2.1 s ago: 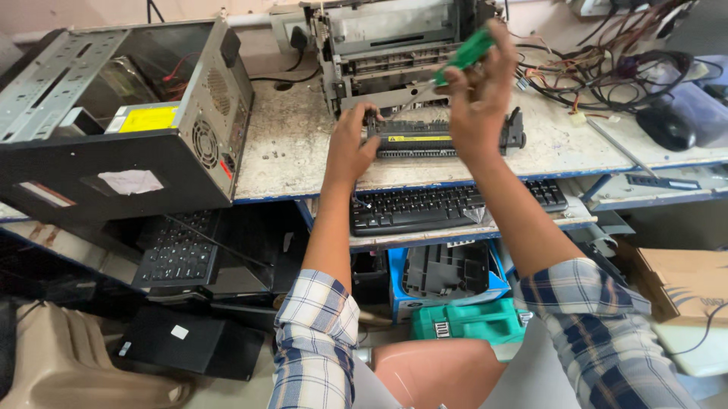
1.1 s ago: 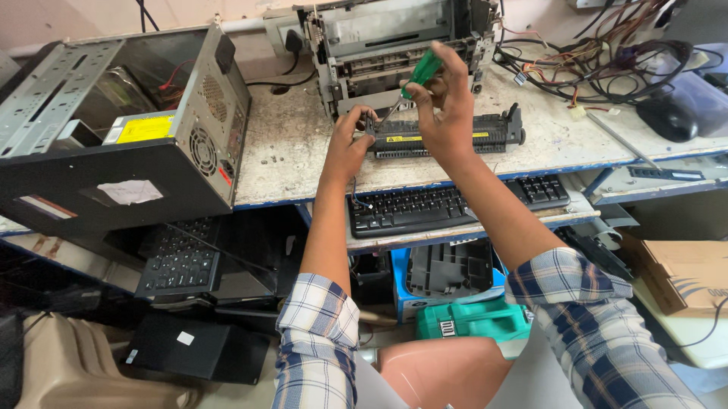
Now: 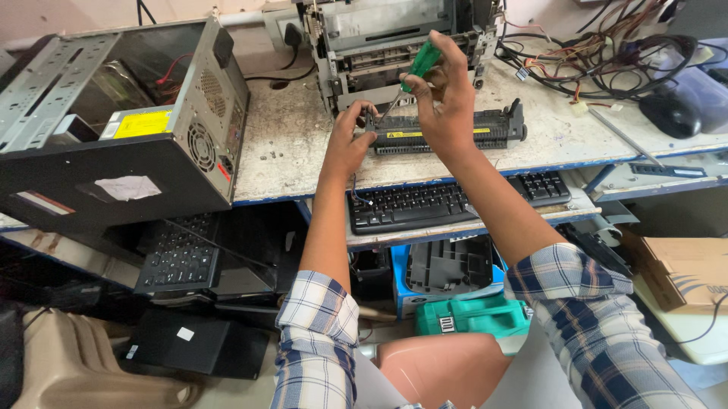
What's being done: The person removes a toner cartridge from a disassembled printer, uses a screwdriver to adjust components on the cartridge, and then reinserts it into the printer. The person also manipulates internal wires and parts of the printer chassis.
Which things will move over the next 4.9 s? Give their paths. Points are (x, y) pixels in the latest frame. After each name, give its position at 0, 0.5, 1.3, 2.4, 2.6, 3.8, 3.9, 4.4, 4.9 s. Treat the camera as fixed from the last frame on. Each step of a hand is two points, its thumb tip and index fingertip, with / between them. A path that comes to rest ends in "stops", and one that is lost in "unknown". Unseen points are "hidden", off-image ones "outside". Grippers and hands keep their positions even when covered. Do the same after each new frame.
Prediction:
green-handled screwdriver: (407, 86) (403, 89) (406, 90) (407, 86) (406, 85) (403, 86) (403, 86) (398, 85) (383, 81)
right hand: (416, 77)/(434, 36) (407, 81)/(426, 39) (412, 81)/(432, 39) (418, 75)/(436, 32) (419, 72)/(439, 31) (407, 78)/(429, 31) (409, 76)/(428, 30) (406, 75)/(419, 30) (380, 72)/(387, 26)

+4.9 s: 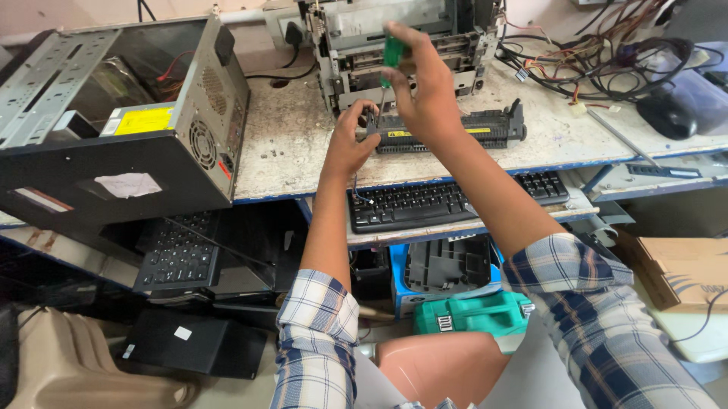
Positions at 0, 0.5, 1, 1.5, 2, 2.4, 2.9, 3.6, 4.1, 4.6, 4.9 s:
green-handled screwdriver: (386, 82) (379, 70) (374, 51) (377, 31) (391, 28) (386, 28) (385, 29) (384, 37) (386, 37) (385, 41) (389, 32)
left hand: (377, 138)/(373, 113) (376, 139)/(371, 106) (378, 136)/(369, 102) (381, 128)/(377, 97) (385, 130)/(381, 102) stops
right hand: (382, 73)/(390, 27) (360, 56)/(356, 14) (357, 28)/outside (361, 42)/(336, 10) (376, 34)/outside (370, 32)/(345, 8) (372, 29)/outside (366, 41)/(336, 9) (364, 40)/(339, 12) (366, 47)/(342, 21) (369, 36)/(343, 0)

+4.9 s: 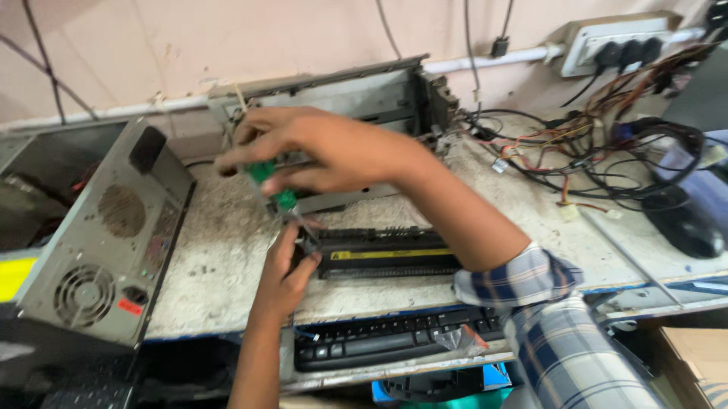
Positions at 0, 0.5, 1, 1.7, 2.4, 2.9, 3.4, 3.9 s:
green-handled screwdriver: (286, 199) (296, 202) (290, 206) (281, 202) (298, 226) (604, 220) (528, 229) (528, 229)
long black cartridge unit with yellow label and wires: (403, 253) (402, 255) (403, 256) (399, 254) (390, 261) (397, 261) (395, 258) (402, 262)
left hand: (316, 257)/(319, 229) (318, 258)/(318, 231) (320, 259)/(318, 229) (318, 256)/(314, 229) (316, 262)/(312, 233) (319, 250)/(317, 227) (300, 237)/(313, 234) (243, 232)/(281, 229)
right hand: (265, 199)/(218, 169) (281, 197)/(247, 169) (272, 198)/(235, 178) (267, 198)/(223, 173) (294, 217)/(276, 185) (644, 221)/(668, 212) (545, 233)/(555, 226) (387, 289)/(387, 236)

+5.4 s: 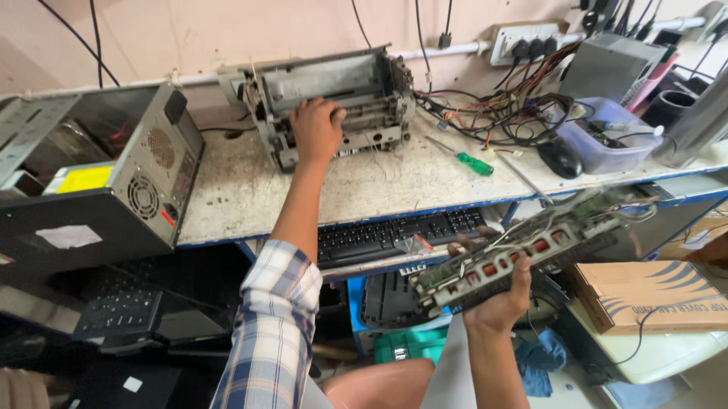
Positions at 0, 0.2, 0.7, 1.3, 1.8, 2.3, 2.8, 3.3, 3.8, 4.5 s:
long black cartridge unit with yellow label and wires: (518, 252) (506, 251) (424, 200) (350, 153) (355, 161) (348, 146) (344, 120) stops
grey disassembled printer chassis: (330, 110) (335, 122) (346, 134) stops
left hand: (343, 112)/(339, 110) (352, 127)/(346, 125) (284, 197)/(305, 178) (305, 207)/(291, 181) (311, 175)/(304, 168) (301, 166)/(299, 156) (249, 182)/(271, 191) (252, 161)/(247, 160) (252, 164)/(267, 167) (253, 162)/(270, 167)
right hand: (529, 260)/(494, 230) (519, 260)/(491, 225) (441, 213)/(420, 184) (365, 155)/(362, 152) (350, 230)/(352, 217) (354, 159)/(321, 113) (359, 141)/(323, 97) (352, 151)/(325, 97) (351, 150)/(325, 98) (353, 146)/(323, 98)

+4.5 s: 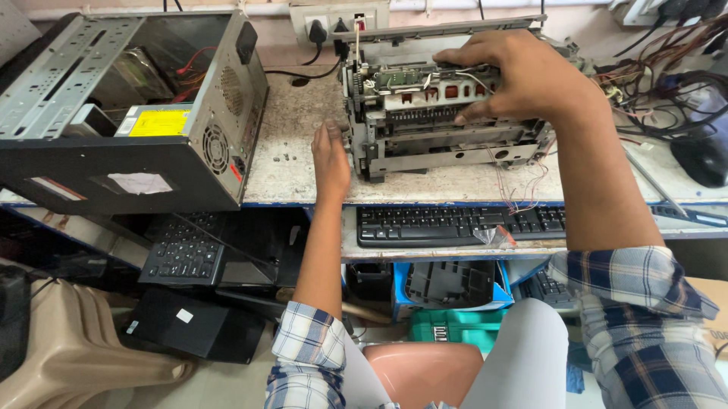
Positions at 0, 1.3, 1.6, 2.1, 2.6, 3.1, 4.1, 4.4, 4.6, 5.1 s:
long black cartridge unit with yellow label and wires: (460, 90) (460, 96) (459, 96) (466, 94) (485, 89) (479, 84) (487, 81) (481, 79) (484, 82) (477, 85)
grey disassembled printer chassis: (447, 105) (447, 105) (447, 105) (447, 105) (447, 105) (456, 94) (454, 90) (456, 90) stops
left hand: (330, 124)/(343, 129) (328, 122)/(342, 128) (328, 123)/(345, 129) (327, 125)/(333, 126) (431, 129)/(401, 106) (506, 115)/(514, 40) (510, 112)/(516, 45) (509, 112)/(508, 48) (508, 110)/(513, 47) (500, 114)/(510, 47)
right hand: (465, 124)/(439, 57) (453, 135)/(437, 61) (445, 128)/(432, 62) (453, 124)/(451, 54) (601, 123)/(579, 124) (570, 129)/(552, 128) (563, 134)/(556, 126) (552, 145)/(552, 132) (543, 149)/(547, 137) (538, 150)/(544, 132)

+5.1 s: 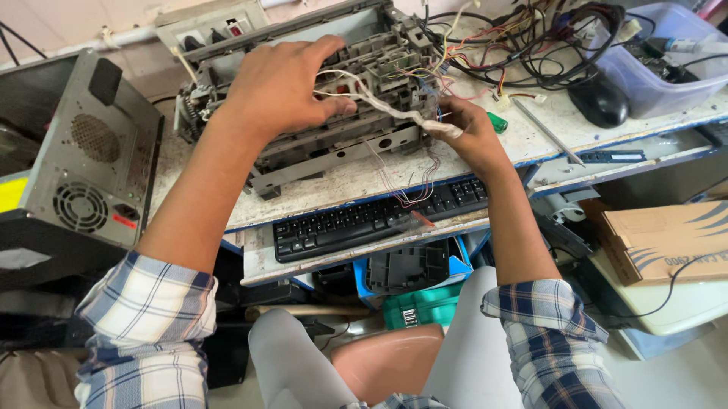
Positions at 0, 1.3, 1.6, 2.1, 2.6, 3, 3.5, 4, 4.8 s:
long black cartridge unit with yellow label and wires: (318, 86) (301, 93) (305, 95) (304, 96) (297, 92) (301, 91) (299, 86) (298, 98) (299, 96)
left hand: (350, 110)/(338, 39) (337, 99)/(327, 48) (332, 103)/(324, 53) (328, 101)/(323, 54) (330, 101)/(322, 53) (331, 109)/(324, 47) (330, 106)/(305, 43) (233, 176)/(205, 150) (223, 163)/(208, 145)
right hand: (425, 128)/(432, 106) (426, 148)/(433, 127) (423, 154)/(427, 124) (422, 158)/(425, 131) (418, 154)/(432, 138) (420, 149)/(432, 139) (440, 134)/(440, 116) (467, 96)/(456, 109) (251, 140)/(228, 78)

